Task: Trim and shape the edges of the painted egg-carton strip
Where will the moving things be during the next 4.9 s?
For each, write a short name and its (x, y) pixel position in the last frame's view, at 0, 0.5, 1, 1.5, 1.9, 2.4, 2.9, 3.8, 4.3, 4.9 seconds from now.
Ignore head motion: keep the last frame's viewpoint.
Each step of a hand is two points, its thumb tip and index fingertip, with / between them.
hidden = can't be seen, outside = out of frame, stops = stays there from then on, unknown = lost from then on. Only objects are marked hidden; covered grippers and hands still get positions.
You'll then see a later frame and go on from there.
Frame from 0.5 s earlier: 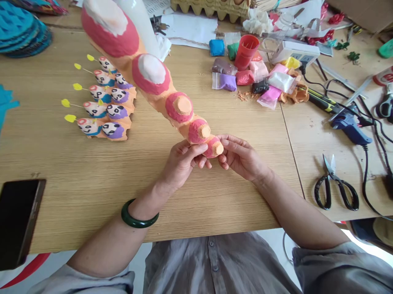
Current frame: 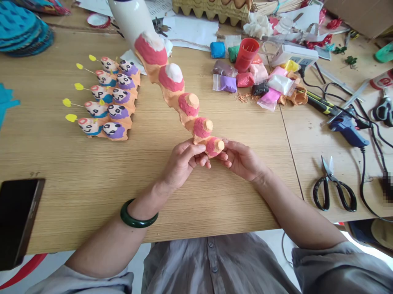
pink and orange egg-carton strip: (187, 107) (191, 104) (188, 109) (191, 108) (196, 112) stops
left hand: (210, 145)/(210, 150) (215, 150)/(211, 152) (213, 145)/(205, 156) (216, 149)/(211, 151) (214, 148)/(212, 147) (195, 133)/(191, 149) (198, 136)/(203, 120) (218, 151)/(219, 152) (219, 147)/(215, 159) (220, 149)/(214, 163)
right hand: (219, 140)/(218, 146) (220, 140)/(221, 144) (220, 142)/(216, 147) (218, 140)/(221, 148) (218, 139)/(222, 146) (212, 149)/(212, 155) (223, 145)/(217, 139) (220, 155)/(220, 154) (217, 155)/(217, 154) (215, 156)/(216, 155)

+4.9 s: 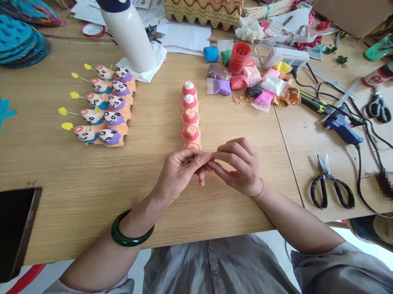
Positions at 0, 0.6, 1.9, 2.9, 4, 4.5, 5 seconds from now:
pink and orange egg-carton strip: (190, 118) (190, 118) (193, 119) (186, 112) (177, 106) (180, 109) (182, 110)
small lump of pink-red clay: hidden hidden (173, 160) hidden (191, 159) stops
left hand: (214, 152)/(209, 166) (173, 136)/(176, 134) (188, 152)/(180, 161) (211, 150)/(199, 162) (209, 152)/(206, 162) (210, 152)/(208, 161) (212, 153)/(211, 162)
right hand: (210, 158)/(211, 158) (218, 138)/(219, 149) (212, 144)/(212, 149) (220, 141)/(218, 146) (218, 154)/(203, 144) (218, 150)/(212, 151) (215, 151)/(215, 153)

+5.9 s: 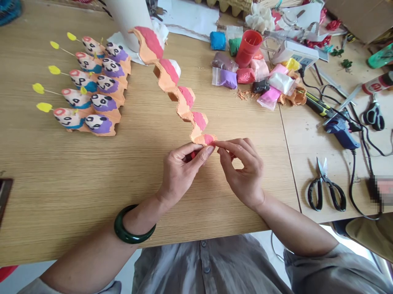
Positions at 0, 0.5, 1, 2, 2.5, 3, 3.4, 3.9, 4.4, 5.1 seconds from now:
pink and orange egg-carton strip: (185, 100) (189, 112) (200, 108) (214, 96) (218, 96) (222, 95) (219, 95) (218, 97) (214, 100) (215, 98)
left hand: (215, 147)/(210, 158) (213, 146)/(205, 154) (211, 148)/(198, 157) (216, 150)/(211, 157) (210, 146)/(202, 160) (216, 157)/(213, 157) (213, 153)/(215, 155) (207, 149)/(214, 156) (207, 140)/(206, 153) (208, 144)/(200, 159)
right hand: (222, 148)/(210, 146) (221, 150)/(207, 148) (227, 142)/(219, 137) (223, 142)/(212, 139) stops

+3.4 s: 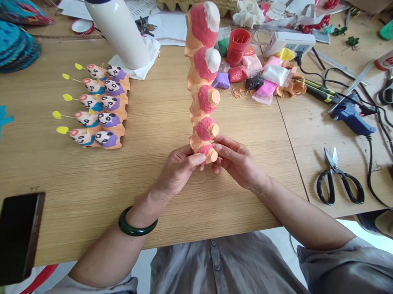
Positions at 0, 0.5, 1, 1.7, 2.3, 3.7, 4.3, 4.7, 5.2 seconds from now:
pink and orange egg-carton strip: (206, 100) (205, 101) (203, 105) (203, 103) (204, 104) (197, 108) (204, 105) (209, 105) (208, 107)
left hand: (207, 155)/(210, 157) (201, 152)/(209, 158) (199, 143)/(202, 156) (201, 147)/(197, 162) (207, 154)/(208, 160) (206, 154)/(207, 165) (208, 160)/(211, 162) (208, 158)/(211, 162) (208, 157)/(210, 162)

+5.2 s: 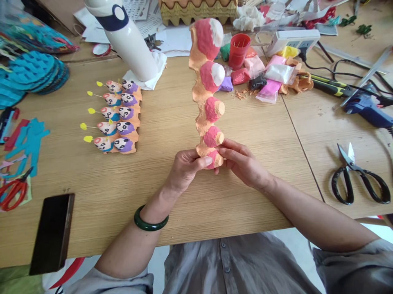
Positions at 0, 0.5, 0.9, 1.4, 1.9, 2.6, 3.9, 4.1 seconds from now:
pink and orange egg-carton strip: (212, 110) (199, 115) (199, 116) (202, 115) (203, 114) (206, 112) (197, 111) (198, 114)
left hand: (214, 157)/(216, 163) (210, 152)/(211, 165) (215, 159)/(213, 163) (214, 159)/(212, 168) (216, 160)/(214, 165) (210, 159)/(211, 165) (212, 156)/(209, 157) (210, 159)/(208, 158)
right hand: (216, 149)/(210, 148) (215, 150)/(209, 147) (215, 152)/(208, 148) (216, 151)/(209, 147) (216, 151)/(210, 147) (219, 146)/(212, 149) (224, 141)/(216, 141) (220, 148)/(216, 149)

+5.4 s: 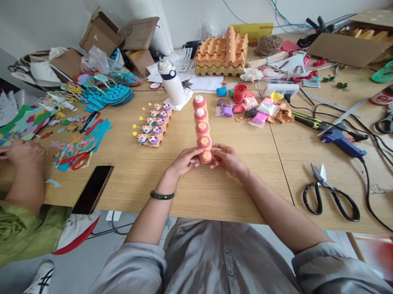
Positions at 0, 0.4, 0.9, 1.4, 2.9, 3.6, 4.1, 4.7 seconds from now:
pink and orange egg-carton strip: (202, 128) (199, 138) (198, 133) (198, 133) (198, 133) (198, 133) (197, 133) (203, 125)
left hand: (205, 150)/(204, 154) (200, 150)/(196, 156) (174, 131)/(190, 134) (190, 136)/(211, 133) (207, 148)/(207, 149) (184, 159)/(184, 160) (197, 161)/(194, 164) (207, 144)/(203, 152)
right hand: (207, 150)/(209, 149) (206, 157)/(205, 153) (214, 149)/(210, 144) (208, 153)/(206, 153) (210, 143)/(212, 152) (209, 143)/(214, 154) (206, 148)/(208, 155) (217, 140)/(218, 142)

